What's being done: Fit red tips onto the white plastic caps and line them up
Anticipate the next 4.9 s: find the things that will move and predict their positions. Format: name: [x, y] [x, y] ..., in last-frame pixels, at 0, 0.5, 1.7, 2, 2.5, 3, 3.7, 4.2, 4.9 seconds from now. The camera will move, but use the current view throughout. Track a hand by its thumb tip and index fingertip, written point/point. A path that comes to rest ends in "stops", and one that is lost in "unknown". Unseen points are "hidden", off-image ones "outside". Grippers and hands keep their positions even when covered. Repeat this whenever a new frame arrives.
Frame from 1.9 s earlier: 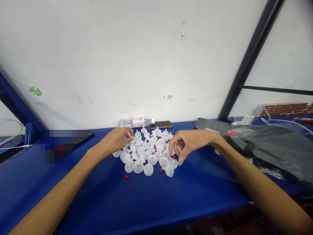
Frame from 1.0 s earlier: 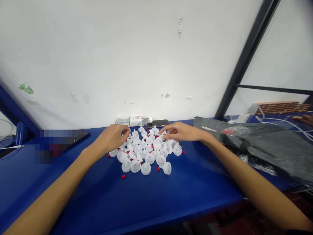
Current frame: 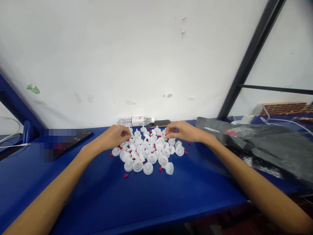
left hand: [131, 136]/[130, 139] [141, 138]/[142, 136] [144, 134]/[147, 136] [141, 133]/[143, 132] [136, 135]/[136, 137] [126, 138]/[127, 140] [128, 138]/[127, 138] [119, 134]/[118, 136] [109, 139]/[105, 144]
right hand: [165, 137]/[166, 137] [167, 131]/[166, 132] [154, 133]/[148, 129] [155, 138]/[151, 134] [157, 143]/[157, 145] [153, 143]/[152, 144] [166, 119]/[162, 125] [168, 122]/[167, 129] [177, 116]/[177, 123]

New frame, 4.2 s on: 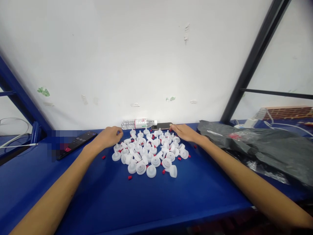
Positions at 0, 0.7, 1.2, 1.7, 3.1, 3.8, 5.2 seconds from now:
white plastic nozzle cap: [173, 171] [173, 171] [173, 171] [173, 171] [176, 171] [151, 199] [99, 169]
small red tip: [130, 178] [130, 178] [130, 178] [130, 178] hidden [143, 196] [99, 161]
left hand: [123, 136]/[122, 138] [113, 141]/[109, 145] [115, 143]/[111, 140] [112, 137]/[108, 142] [125, 183]/[131, 174] [140, 196]/[146, 196] [97, 163]/[100, 163]
right hand: [171, 125]/[170, 131] [179, 119]/[180, 126] [178, 122]/[180, 129] [182, 115]/[181, 116] [173, 173]/[174, 164] [148, 204]/[145, 197] [155, 198]/[149, 195]

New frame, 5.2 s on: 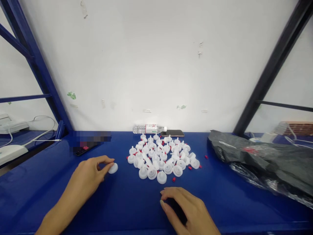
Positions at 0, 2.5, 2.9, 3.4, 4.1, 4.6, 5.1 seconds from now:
white plastic nozzle cap: [113, 168] [115, 143] stops
small red tip: [113, 161] [114, 139] stops
black remote control: [91, 144] [52, 157] [56, 155] stops
white plastic nozzle cap: hidden [132, 151] [132, 151] [132, 151] [145, 147] [182, 191] [177, 193]
left hand: [113, 163]/[114, 163] [84, 136]/[78, 131] [132, 139]/[134, 141] [132, 145]/[129, 147] [143, 140]/[142, 143] [170, 176]/[170, 177] [125, 158]/[130, 154]
right hand: [167, 204]/[161, 200] [168, 206]/[161, 207] [168, 206]/[161, 207] [168, 206]/[161, 206] [171, 201]/[167, 182] [177, 194]/[174, 183] [173, 198]/[172, 186]

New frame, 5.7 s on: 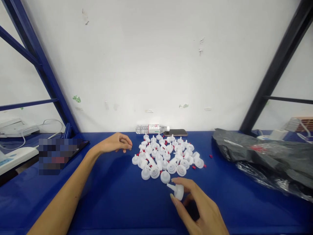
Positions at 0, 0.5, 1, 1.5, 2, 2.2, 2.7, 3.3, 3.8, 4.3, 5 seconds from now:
white plastic nozzle cap: [178, 191] [178, 191] [178, 192] [179, 194] [180, 194] [180, 194] [164, 160] [129, 143] [125, 143] hidden hidden
small red tip: [131, 148] [154, 147] [171, 178] [172, 179] [176, 182] [176, 181] [161, 151] hidden hidden hidden hidden
left hand: [133, 148]/[132, 147] [153, 149]/[154, 147] [173, 184]/[173, 179] [175, 187]/[176, 183] [178, 188]/[178, 185] [178, 188]/[181, 184] [162, 155]/[163, 149] [128, 140]/[130, 140] [126, 139]/[126, 138] [133, 136]/[133, 136] [142, 145]/[141, 144]
right hand: [175, 198]/[174, 183] [175, 197]/[176, 184] [175, 197]/[176, 189] [174, 198]/[180, 194] [174, 198]/[182, 195] [174, 198]/[184, 194] [178, 198]/[186, 183] [182, 194]/[180, 193] [182, 195]/[179, 194] stops

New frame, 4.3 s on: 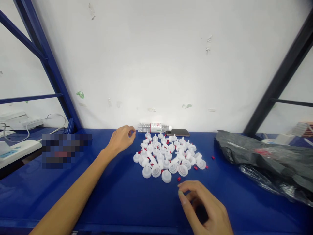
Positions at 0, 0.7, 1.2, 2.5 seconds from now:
left hand: [135, 134]/[135, 134] [144, 143]/[143, 142] [143, 144]/[141, 142] [144, 142]/[144, 143]

